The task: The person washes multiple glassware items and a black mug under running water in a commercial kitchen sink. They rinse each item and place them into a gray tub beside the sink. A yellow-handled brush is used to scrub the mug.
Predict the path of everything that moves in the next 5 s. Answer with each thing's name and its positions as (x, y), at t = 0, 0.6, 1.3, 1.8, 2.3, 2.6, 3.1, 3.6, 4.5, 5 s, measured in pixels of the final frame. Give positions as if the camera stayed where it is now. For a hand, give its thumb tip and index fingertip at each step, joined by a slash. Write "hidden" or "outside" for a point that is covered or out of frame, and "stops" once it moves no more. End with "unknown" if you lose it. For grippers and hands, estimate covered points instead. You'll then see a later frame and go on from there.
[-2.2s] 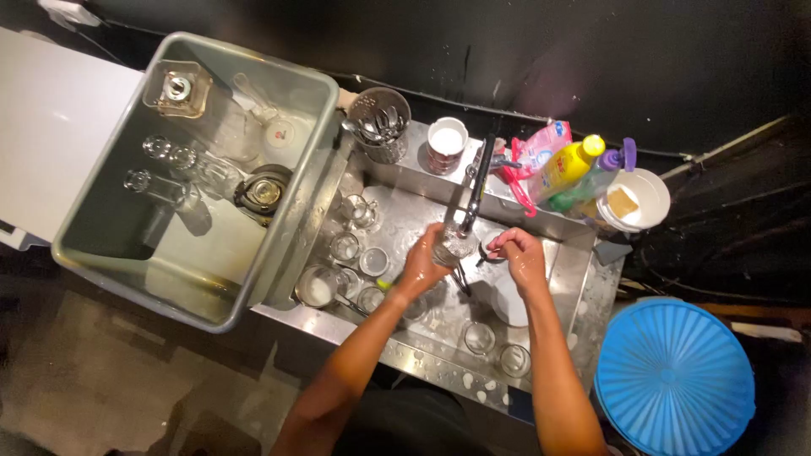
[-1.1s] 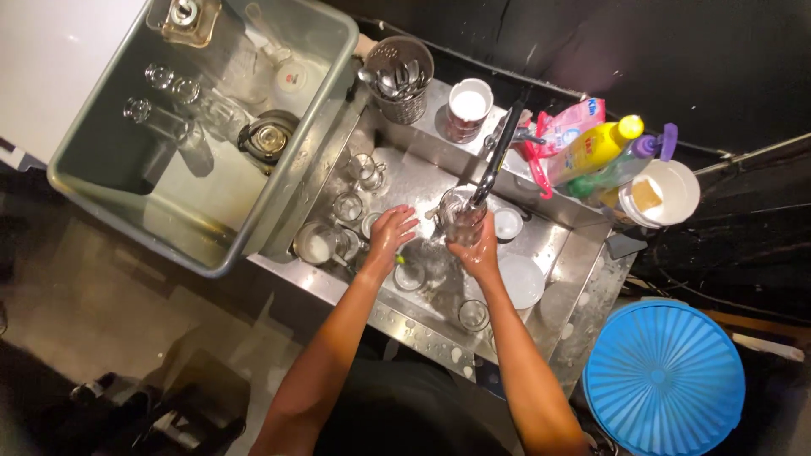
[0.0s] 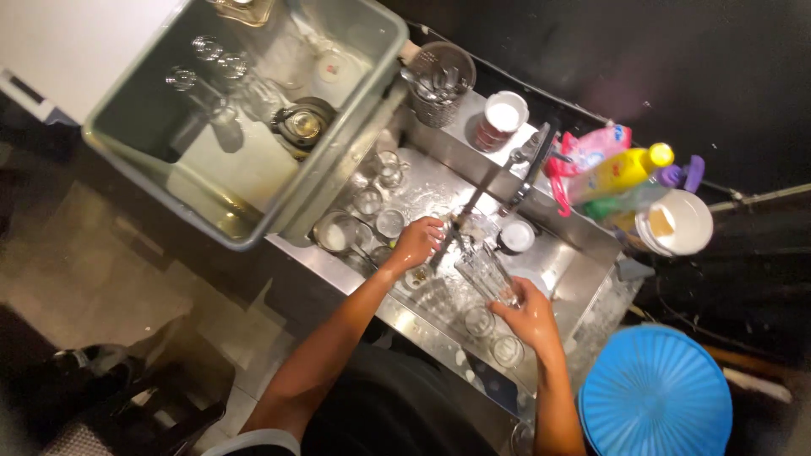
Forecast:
clear faceted glass mug: (488, 276) (324, 174) (235, 123) (225, 110) stops
clear faceted glass mug: (478, 320) (478, 320) (478, 320) (478, 320) (478, 320) (478, 320) (471, 312) (480, 208) (465, 223) (474, 221)
left hand: (429, 240)/(442, 226) (224, 170)/(225, 153) (156, 142)/(152, 125) (188, 132)/(187, 117) (291, 167)/(296, 152) (421, 208)/(426, 202) (496, 207)/(510, 205) (438, 218)/(452, 179) (462, 242)/(475, 208) (484, 199)/(493, 213)
right hand: (488, 307)/(509, 280) (328, 195)/(338, 164) (216, 129)/(226, 100) (219, 118)/(236, 94) (494, 198)/(486, 201) (484, 265)/(487, 273) (485, 310)/(484, 313) (490, 219)/(492, 224) (475, 214)/(468, 222) (480, 221)/(493, 205)

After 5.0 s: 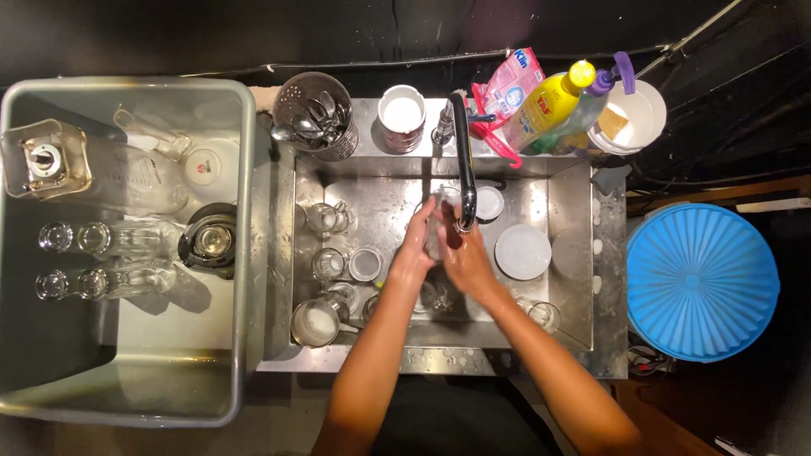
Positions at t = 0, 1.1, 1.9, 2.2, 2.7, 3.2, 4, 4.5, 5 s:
clear faceted glass mug: (438, 231) (451, 262) (438, 262) (436, 269) (435, 268) (441, 256) (440, 239) (422, 242) (441, 235)
left hand: (434, 198)/(451, 206) (457, 242)/(463, 235) (448, 258)/(457, 254) (449, 258)/(456, 253) (436, 245)/(464, 247) (460, 255)/(459, 236) (443, 247)/(429, 216) (428, 245)/(421, 214) (441, 249)/(438, 212)
right hand: (444, 230)/(446, 207) (450, 207)/(454, 201) (432, 204)/(446, 219) (432, 207)/(442, 221) (440, 202)/(454, 219) (440, 206)/(457, 220) (449, 242)/(441, 243) (431, 248)/(421, 248) (453, 238)/(444, 238)

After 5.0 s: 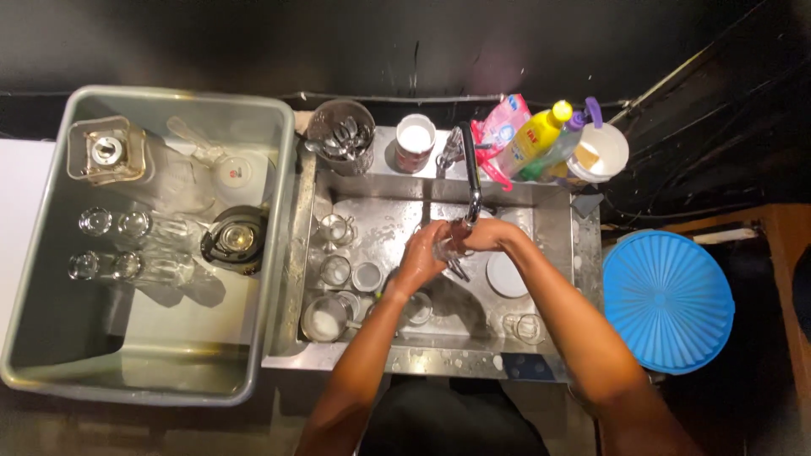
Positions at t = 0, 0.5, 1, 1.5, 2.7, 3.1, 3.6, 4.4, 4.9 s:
clear faceted glass mug: (449, 243) (449, 234) (445, 221) (452, 278) (437, 242) (438, 241) (444, 254) (437, 241) (435, 256)
left hand: (448, 256)/(447, 222) (440, 212)/(456, 222) (423, 204)/(441, 203) (455, 260)/(462, 256) (430, 247)/(432, 217) (437, 246)/(440, 218) (459, 260)/(451, 215) (421, 212)/(446, 215) (442, 256)/(464, 252)
right hand: (457, 248)/(449, 249) (462, 238)/(475, 204) (460, 225)/(468, 206) (429, 231)/(446, 239) (445, 236)/(437, 240) (444, 243)/(439, 242) (455, 224)/(450, 222) (438, 221)/(435, 200) (432, 213)/(435, 215)

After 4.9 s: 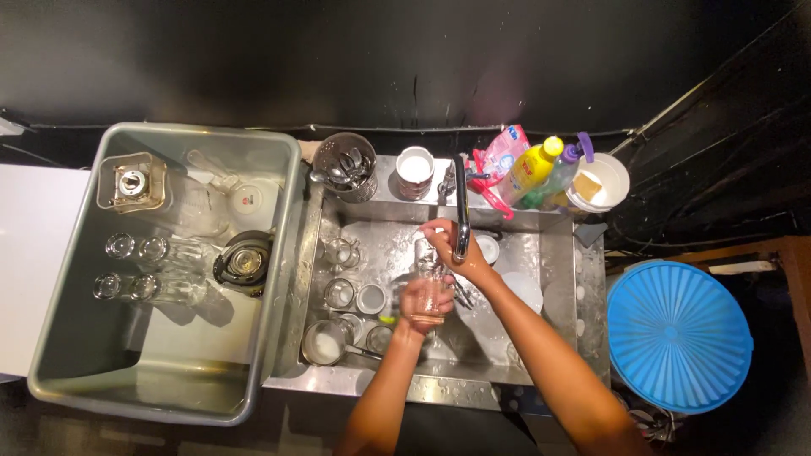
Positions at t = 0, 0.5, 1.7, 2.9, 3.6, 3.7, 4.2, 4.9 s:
clear faceted glass mug: (428, 279) (429, 286) (450, 288) (444, 266) (455, 296) (456, 300) (449, 297) (445, 289)
left hand: (435, 279)/(459, 275) (428, 272)/(447, 272) (463, 291)/(458, 247) (431, 243)/(452, 249) (454, 278)/(473, 281) (463, 282)/(471, 282) (450, 281)/(464, 282) (453, 282)/(464, 281)
right hand: (426, 236)/(430, 238) (439, 233)/(445, 247) (462, 252)/(454, 259) (445, 242)/(447, 232) (452, 242)/(462, 251) (444, 244)/(458, 255) (433, 247)/(449, 257) (444, 237)/(457, 253)

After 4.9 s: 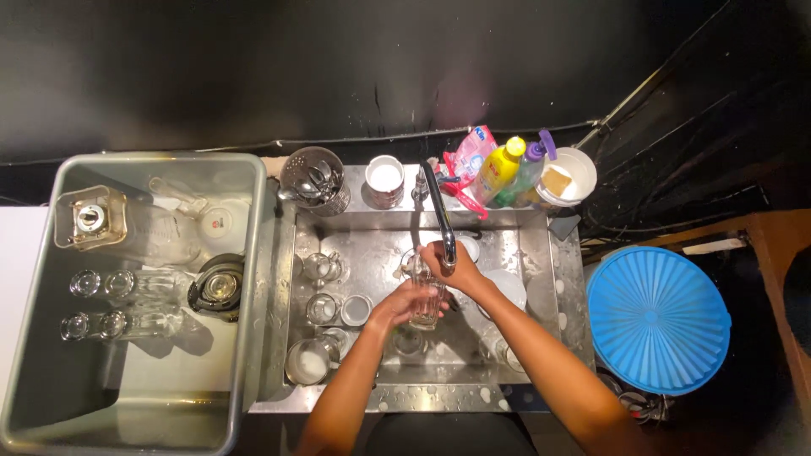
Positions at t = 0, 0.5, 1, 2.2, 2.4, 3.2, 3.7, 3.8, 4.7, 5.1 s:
clear faceted glass mug: (426, 299) (431, 269) (444, 270) (448, 276) (442, 288) (157, 348) (174, 332) (168, 333) (175, 327) (175, 327)
left hand: (434, 291)/(446, 289) (437, 293)/(430, 259) (434, 241)/(452, 251) (399, 316)/(379, 299) (355, 325)/(343, 312) (106, 376)/(95, 361) (117, 370)/(111, 355) (121, 370)/(115, 356) (332, 310)/(331, 290) (446, 238)/(450, 251)
right hand: (420, 247)/(435, 262) (434, 278)/(436, 273) (446, 283)/(459, 258) (475, 270)/(463, 267) (457, 284)/(459, 269) (144, 363)/(135, 330) (156, 351)/(142, 320) (154, 355)/(139, 319) (464, 251)/(451, 259) (521, 343)/(518, 333)

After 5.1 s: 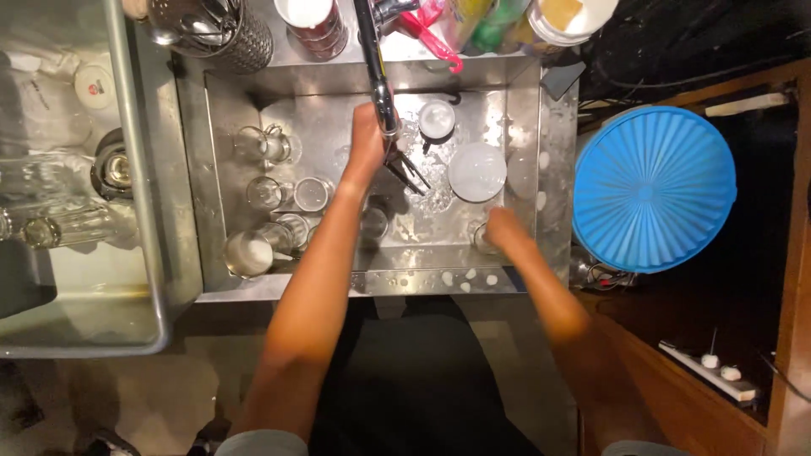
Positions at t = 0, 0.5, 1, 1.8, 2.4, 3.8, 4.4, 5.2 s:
clear faceted glass mug: (485, 236) (460, 227) (370, 143) (356, 180) (375, 180) (407, 140) (384, 187) (385, 190)
left hand: (397, 106)/(404, 124) (367, 123)/(370, 97) (377, 170)/(365, 112) (367, 174)/(383, 160) (381, 150)/(415, 152) (400, 103)/(405, 109) (388, 152)/(413, 157) (415, 187)/(416, 156)
right hand: (492, 228)/(491, 216) (473, 212)/(475, 213) (413, 146)/(406, 142) (363, 119)/(355, 115) (381, 109)/(388, 99) (424, 132)/(437, 109) (388, 123)/(402, 131) (382, 123)/(399, 136)

